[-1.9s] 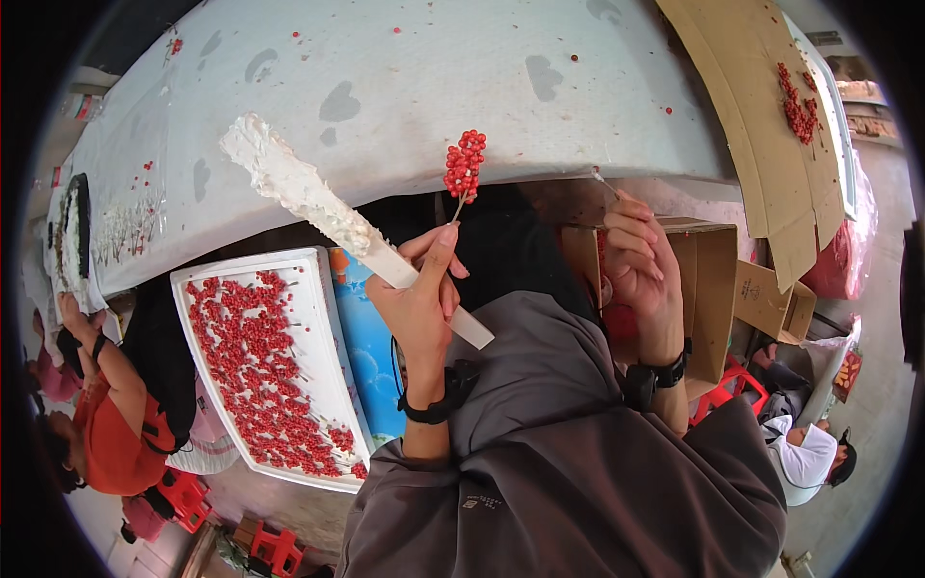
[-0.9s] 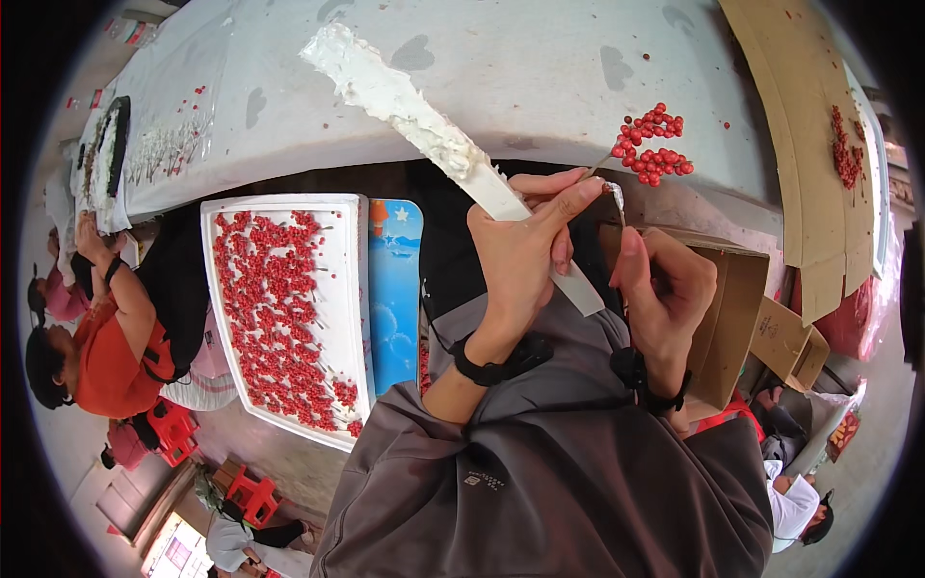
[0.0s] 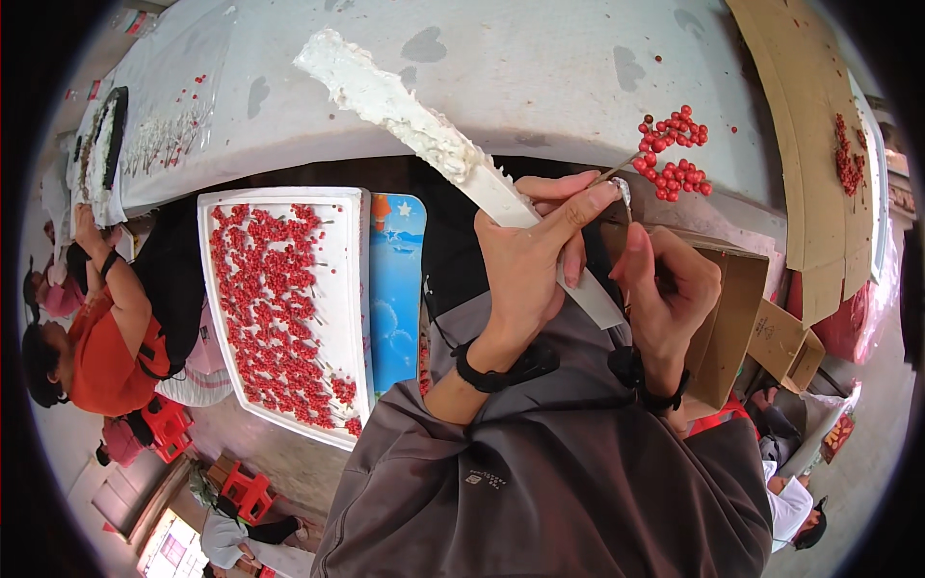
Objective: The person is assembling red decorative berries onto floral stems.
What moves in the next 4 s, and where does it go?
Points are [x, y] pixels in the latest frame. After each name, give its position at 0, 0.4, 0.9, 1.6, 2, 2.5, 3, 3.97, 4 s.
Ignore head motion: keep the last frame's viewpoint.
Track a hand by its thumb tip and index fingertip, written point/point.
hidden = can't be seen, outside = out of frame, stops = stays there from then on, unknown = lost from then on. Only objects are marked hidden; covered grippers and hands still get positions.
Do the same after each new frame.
red berry sprig: [668, 153] [666, 151] [613, 55] [577, 45] [567, 70] [594, 143] [568, 131] [605, 181] [605, 181]
flat stick coated with white paste: [460, 162] [461, 164] [452, 102] [484, 119] [458, 141] [463, 162] [425, 174] [559, 134] [560, 133]
thin paste applicator: [627, 204] [623, 202] [687, 200] [733, 127] [706, 143] [737, 156] [773, 207] [591, 91] [589, 91]
left hand: [598, 192]/[588, 179] [596, 188]/[587, 179] [556, 88]/[554, 96] [556, 105]/[566, 122] [540, 133]/[547, 143] [540, 191]/[547, 201] [523, 186]/[531, 197] [566, 209]/[560, 204] [565, 209]/[558, 206]
right hand: [630, 230]/[628, 269] [633, 223]/[622, 268] [695, 218]/[672, 257] [716, 139]/[694, 138] [709, 173]/[686, 178] [735, 175]/[717, 178] [762, 222]/[751, 212] [619, 130]/[625, 119] [618, 129]/[624, 118]

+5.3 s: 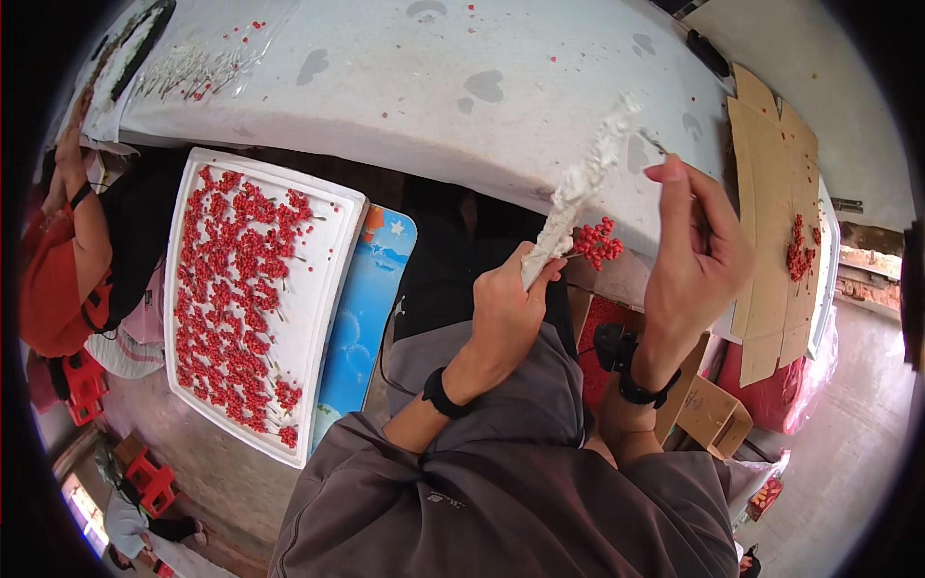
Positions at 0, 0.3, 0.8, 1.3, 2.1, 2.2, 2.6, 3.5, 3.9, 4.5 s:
red berry sprig: [596, 243] [602, 212] [610, 195] [620, 203] [623, 207] [619, 203] [622, 206] [618, 208] [612, 202] hidden
flat stick coated with white paste: [572, 198] [503, 195] [469, 210] [475, 216] [444, 221] [441, 223] [443, 224] [442, 224] [447, 221] [502, 202]
thin paste applicator: [655, 143] [700, 268] [613, 248] [609, 242] [609, 244] [600, 248] [607, 245] [604, 243] [609, 247] [517, 159]
left hand: [557, 259]/[549, 250] [554, 244]/[551, 249] [562, 246]/[562, 251] [574, 256]/[571, 259] [572, 256]/[564, 251] [570, 254]/[563, 249] [570, 255]/[560, 248] [566, 256]/[561, 248] [561, 251]/[558, 247] [546, 254]/[545, 250]
right hand: [664, 170]/[665, 172] [699, 277]/[687, 274] [619, 267]/[616, 259] [613, 260]/[612, 255] [610, 264]/[610, 258] [607, 267]/[608, 262] [617, 264]/[615, 259] [604, 263]/[604, 257] [612, 268]/[611, 262] [546, 195]/[550, 187]

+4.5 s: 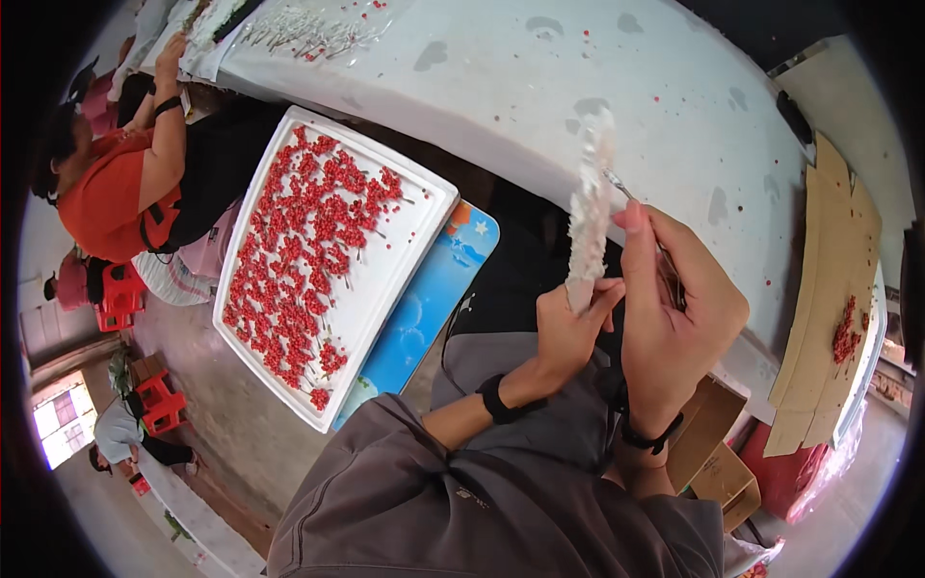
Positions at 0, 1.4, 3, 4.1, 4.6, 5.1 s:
flat stick coated with white paste: [590, 224] [529, 214] [512, 240] [521, 243] stops
thin paste applicator: [620, 186] [695, 312] [658, 278] [651, 274] [665, 273] [653, 280]
left hand: [620, 282]/[619, 279] [610, 266]/[608, 272] [595, 264]/[604, 276] [600, 274]/[611, 286] [591, 267]/[606, 282] [591, 265]/[606, 277]
right hand: [639, 224]/[644, 218] [689, 321]/[686, 314] [655, 299]/[657, 292] [652, 295]/[654, 287] [664, 294]/[664, 287] [651, 300]/[651, 295]

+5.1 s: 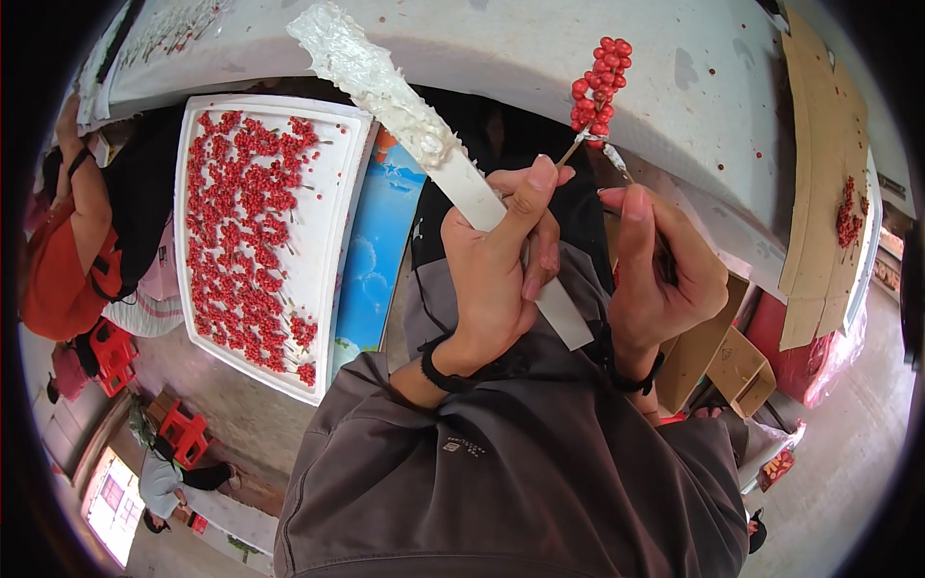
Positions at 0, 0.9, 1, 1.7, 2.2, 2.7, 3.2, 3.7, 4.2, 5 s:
red berry sprig: [598, 94] [599, 98] [599, 97] [600, 98] [601, 116] [577, 125] [574, 135] [591, 74] [644, 85] [684, 115]
flat stick coated with white paste: [441, 156] [426, 159] [426, 159] [419, 156] [432, 129] [536, 87] [516, 97] [371, 124] [475, 143] [552, 198]
thin paste applicator: [620, 165] [610, 153] [610, 152] [608, 152] [658, 132] [559, 7] [755, 109] [598, 193] [622, 165] [669, 180]
left hand: [532, 160]/[558, 171] [547, 167]/[552, 181] [551, 174]/[555, 182] [566, 186]/[564, 184] [544, 163]/[538, 166] [543, 167]/[528, 161] [543, 168]/[533, 166] [519, 141]/[530, 158] [546, 141]/[598, 181] [596, 189]/[661, 202]
right hand: [622, 191]/[621, 184] [610, 182]/[613, 168] [618, 180]/[617, 169] [606, 186]/[610, 173] [672, 154]/[666, 141] [576, 43]/[570, 37] [733, 137]/[721, 131] [598, 218]/[599, 209] [622, 186]/[631, 180] [669, 196]/[673, 197]

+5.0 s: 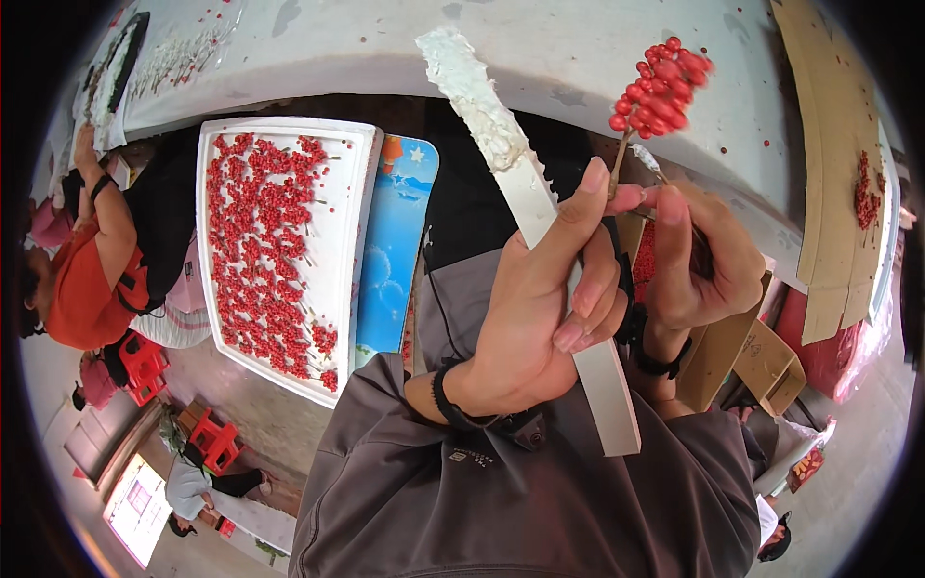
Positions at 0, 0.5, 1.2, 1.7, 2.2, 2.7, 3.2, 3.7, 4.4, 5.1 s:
red berry sprig: [658, 92] [636, 88] [635, 95] [650, 102] [624, 91] [616, 97] [628, 108] [648, 133] [613, 107] [568, 93]
flat stick coated with white paste: [528, 195] [522, 197] [524, 197] [523, 192] [513, 194] [531, 191] [517, 182] [508, 177] [469, 150] [502, 77]
thin paste applicator: [652, 165] [645, 151] [632, 148] [639, 152] [636, 152] [628, 162] [628, 172] [638, 178] [683, 180] [504, 50]
left hand: [572, 181]/[644, 189] [567, 181]/[640, 192] [567, 181]/[638, 193] [570, 181]/[638, 193] [555, 175]/[622, 189] [554, 174]/[587, 213] [551, 173]/[588, 222] [552, 172]/[583, 225] [540, 152]/[572, 186] [545, 140]/[551, 151]
right hand: [654, 182]/[658, 183] [647, 168]/[651, 168] [634, 170]/[639, 166] [639, 172]/[646, 169] [642, 174]/[644, 172] [631, 185]/[635, 179] [629, 198]/[637, 192] [630, 204]/[639, 195] [689, 203]/[685, 203] [540, 80]/[544, 73]

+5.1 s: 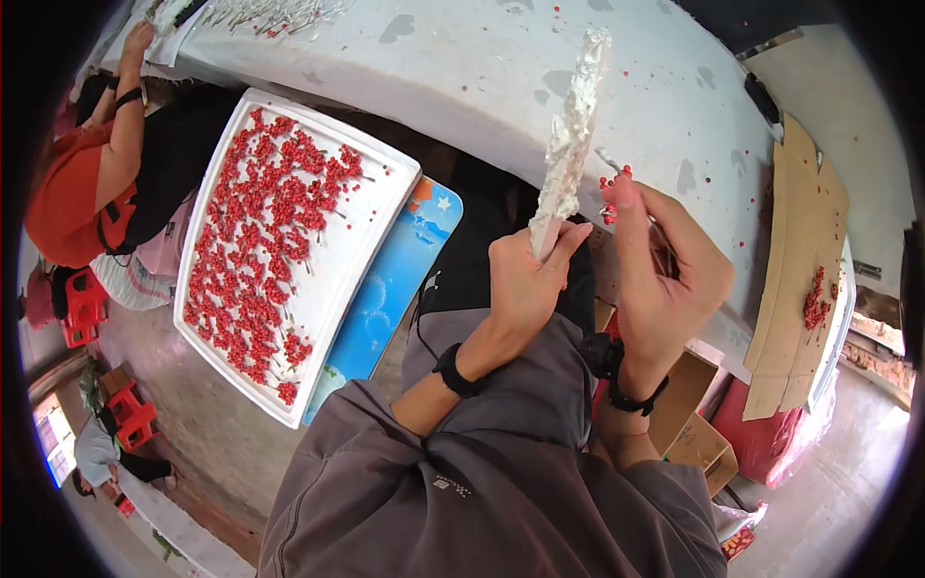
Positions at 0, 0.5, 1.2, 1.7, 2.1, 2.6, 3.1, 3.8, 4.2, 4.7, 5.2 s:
red berry sprig: [610, 195] [591, 198] [641, 202] [602, 196] [591, 187] [602, 195] [608, 214] [636, 195] [631, 194] [634, 197] [634, 189]
flat stick coated with white paste: [565, 166] [557, 166] [497, 173] [564, 154] [560, 148] [573, 150] [574, 169] [483, 192] [504, 206] [502, 206] [508, 184]
thin paste applicator: [610, 162] [641, 231] [650, 254] [575, 189] [670, 229] [634, 186] [676, 208] [639, 261] [633, 256] [625, 250] [770, 268]
left hand: [584, 226]/[581, 235] [573, 229]/[563, 234] [593, 240]/[581, 238] [569, 229]/[558, 222] [558, 220]/[544, 216] [568, 226]/[554, 220] [570, 243]/[555, 230] [594, 258]/[581, 257] [598, 261]/[590, 272] [590, 245]/[589, 265] [589, 237]/[591, 256]
right hand: [628, 193]/[627, 187] [633, 247]/[629, 239] [652, 274]/[648, 267] [587, 216]/[595, 205] [636, 232]/[647, 222] [638, 206]/[632, 195] [675, 222]/[662, 221] [641, 281]/[640, 278] unknown

